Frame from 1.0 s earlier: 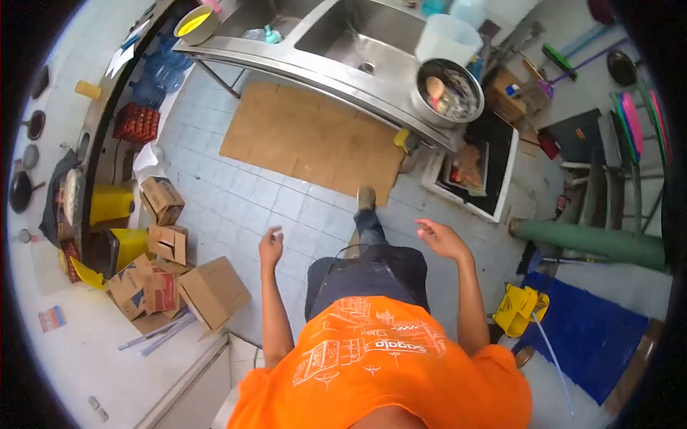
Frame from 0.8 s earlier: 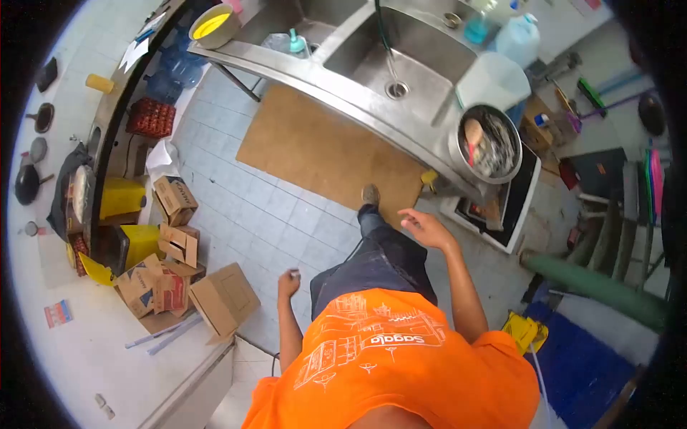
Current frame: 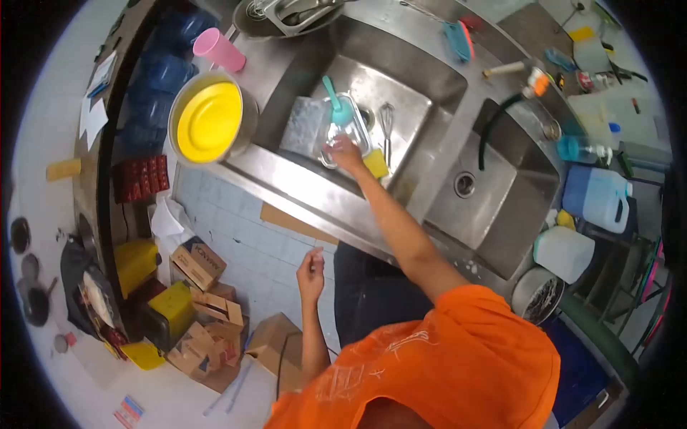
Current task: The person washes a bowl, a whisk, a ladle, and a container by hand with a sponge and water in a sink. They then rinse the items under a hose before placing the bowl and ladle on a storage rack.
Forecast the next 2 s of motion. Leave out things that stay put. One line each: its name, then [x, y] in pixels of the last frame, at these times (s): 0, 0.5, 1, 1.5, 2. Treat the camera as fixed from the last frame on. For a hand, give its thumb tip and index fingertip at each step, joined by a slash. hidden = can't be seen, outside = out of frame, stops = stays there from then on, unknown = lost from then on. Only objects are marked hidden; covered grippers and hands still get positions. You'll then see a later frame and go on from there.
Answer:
clear plastic container: [307, 127] [331, 127] [510, 220] [476, 190] [475, 197]
left hand: [321, 255]/[322, 248] [306, 200]/[293, 174] [505, 217]/[489, 198] [467, 184]/[463, 165] [466, 185]/[451, 177]
right hand: [324, 145]/[336, 137] [343, 127]/[355, 122] [524, 221]/[516, 217] [475, 187]/[481, 187] [492, 185]/[489, 183]

